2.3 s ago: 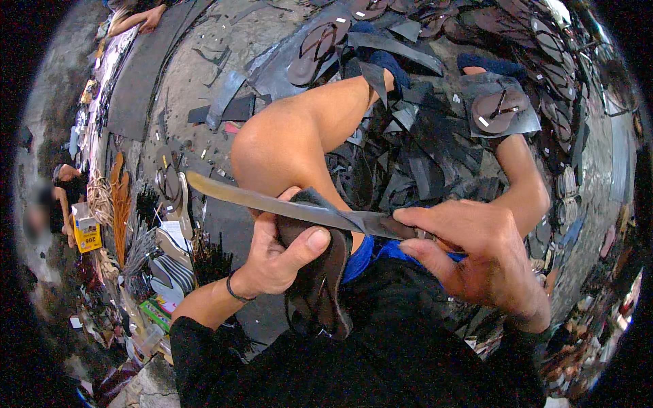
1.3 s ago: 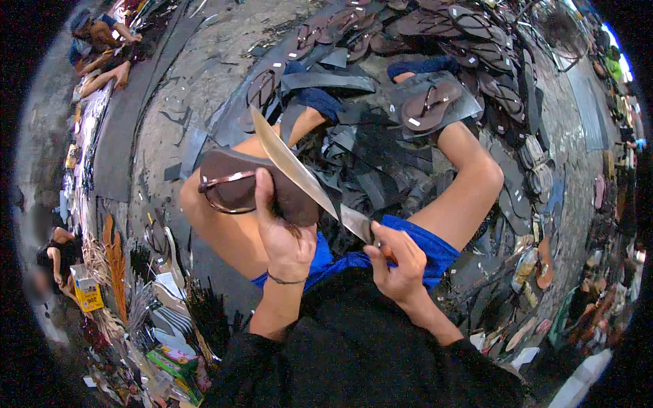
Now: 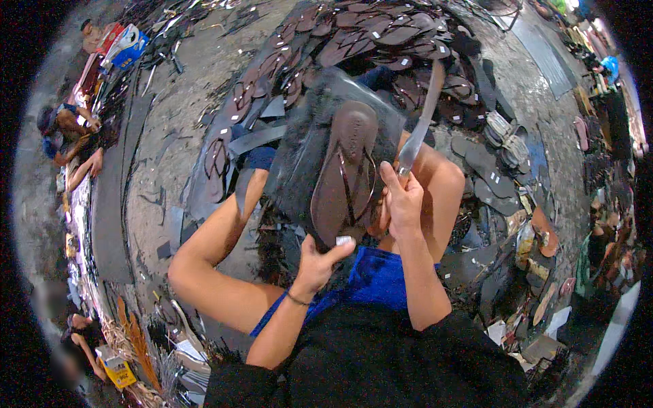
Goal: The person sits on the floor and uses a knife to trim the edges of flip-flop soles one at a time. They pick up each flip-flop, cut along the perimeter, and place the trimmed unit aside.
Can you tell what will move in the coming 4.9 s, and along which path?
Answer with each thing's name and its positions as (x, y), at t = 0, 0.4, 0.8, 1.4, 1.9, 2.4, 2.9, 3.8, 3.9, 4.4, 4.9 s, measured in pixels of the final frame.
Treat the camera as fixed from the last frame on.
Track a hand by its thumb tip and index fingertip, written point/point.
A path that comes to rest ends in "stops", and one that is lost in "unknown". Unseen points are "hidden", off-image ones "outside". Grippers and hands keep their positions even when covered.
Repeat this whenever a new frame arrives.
long knife with orange handle: (416, 141) (396, 160) (356, 177) (294, 204) (274, 250) (294, 291) (262, 282) (253, 197) (272, 188) (280, 194) (290, 302)
brown flip-flop with rubber backing: (345, 173) (307, 247) (320, 280) (272, 239) (241, 250) (232, 274) (244, 282) (276, 284) (284, 282) (242, 292) (257, 335)
left hand: (340, 238)/(334, 220) (266, 263)/(255, 231) (241, 309)/(279, 284) (282, 275)/(283, 267) (258, 279)/(236, 272) (236, 300)/(242, 290) (247, 308)/(255, 296) (290, 323)/(269, 303) (285, 328)/(261, 297) (204, 277)/(195, 255) (217, 320)/(211, 297)
right hand: (386, 168)/(387, 166) (371, 204)/(370, 204) (342, 226)/(340, 220) (304, 256)/(317, 247) (273, 276)/(279, 256) (343, 314)/(336, 298) (295, 297)/(293, 283) (252, 229)/(263, 235) (265, 236)/(271, 235) (310, 250)/(311, 229) (335, 313)/(329, 297)

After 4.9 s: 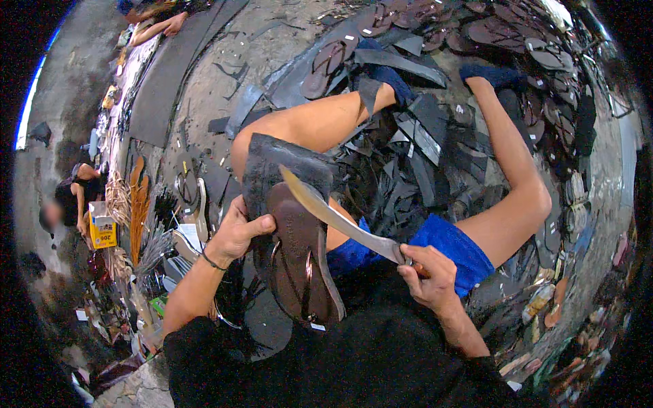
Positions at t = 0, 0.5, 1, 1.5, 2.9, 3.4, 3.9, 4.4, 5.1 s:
long knife with orange handle: (359, 235) (343, 216) (339, 125) (388, 134) (395, 237) (370, 244) (347, 231) (323, 190) (362, 158)
brown flip-flop with rubber backing: (303, 255) (318, 259) (319, 186) (347, 141) (331, 188) (313, 202) (312, 206) (312, 207) (312, 227)
left hand: (270, 220)/(271, 192) (293, 239)/(302, 206) (267, 215)/(238, 168) (343, 127)/(366, 117) (330, 185)/(347, 175) (315, 210)/(334, 200) (316, 214)/(332, 203) (315, 213)/(331, 209) (278, 172)/(287, 166)
right hand: (398, 268)/(405, 249) (409, 251)/(414, 224) (398, 203)/(424, 137) (415, 207)/(451, 177) (425, 288)/(432, 272) (409, 286)/(416, 268) (386, 267)/(392, 248) (360, 228)/(362, 212) (377, 209)/(376, 194)

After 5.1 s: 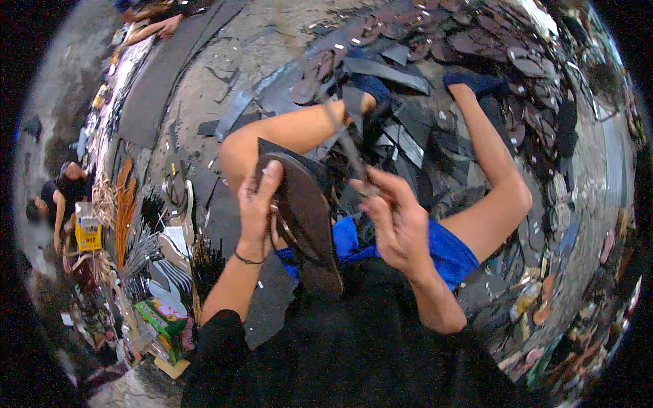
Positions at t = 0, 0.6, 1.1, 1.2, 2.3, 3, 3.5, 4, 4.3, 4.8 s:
long knife with orange handle: (352, 155) (328, 217) (295, 171) (318, 110) (361, 207) (409, 136) (464, 140) (429, 33) (435, 36) (419, 11)
brown flip-flop with rubber backing: (303, 222) (305, 249) (323, 251) (299, 198) (312, 195) (359, 160) hidden hidden hidden hidden
long rubber strip with flip-flops: (362, 35) (362, 35) (362, 35) (362, 35) (362, 35) (362, 35) (362, 35) (384, 1) (377, 4) outside
left hand: (272, 168)/(279, 164) (278, 194)/(281, 179) (329, 210)/(326, 187) (332, 203)/(326, 162) (312, 208)/(321, 197) (319, 175)/(323, 168) (264, 117)/(266, 121) (278, 122)/(266, 127) (267, 106)/(257, 108) (197, 47)/(195, 46)
right hand: (366, 202)/(365, 189) (384, 252)/(388, 231) (360, 190)/(351, 171) (384, 172)/(367, 135) (393, 251)/(398, 236) (401, 177)/(397, 182) (480, 130)/(483, 127) (411, 36)/(411, 43) (416, 30)/(420, 39) (398, 1)/(396, 6)

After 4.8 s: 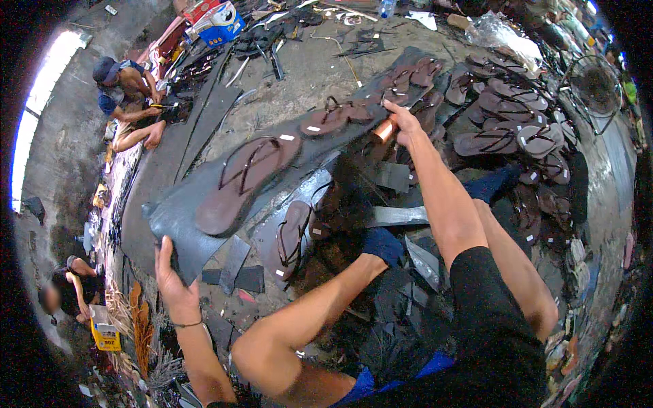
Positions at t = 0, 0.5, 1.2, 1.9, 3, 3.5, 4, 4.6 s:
long knife with orange handle: (408, 108) (556, 75) (561, 265) (410, 274) (398, 330) (369, 304) (458, 263) (500, 267)
long rubber strip with flip-flops: (332, 120) (459, 55) (491, 218) (487, 239) (483, 234) (485, 246) (501, 246) (483, 249)
left hand: (170, 242)/(168, 229) (185, 271)/(190, 249) (336, 251)/(326, 240) (359, 320)/(357, 317) (358, 286)/(369, 299) (358, 313)/(362, 329) (356, 319)/(367, 325) (392, 270)/(393, 271)
right hand: (382, 102)/(380, 106) (559, 38)/(555, 47) (548, 261)/(543, 267) (409, 302)/(418, 286) (403, 365)/(410, 352) (372, 321)/(377, 310) (438, 285)/(446, 278) (459, 326)/(467, 318)

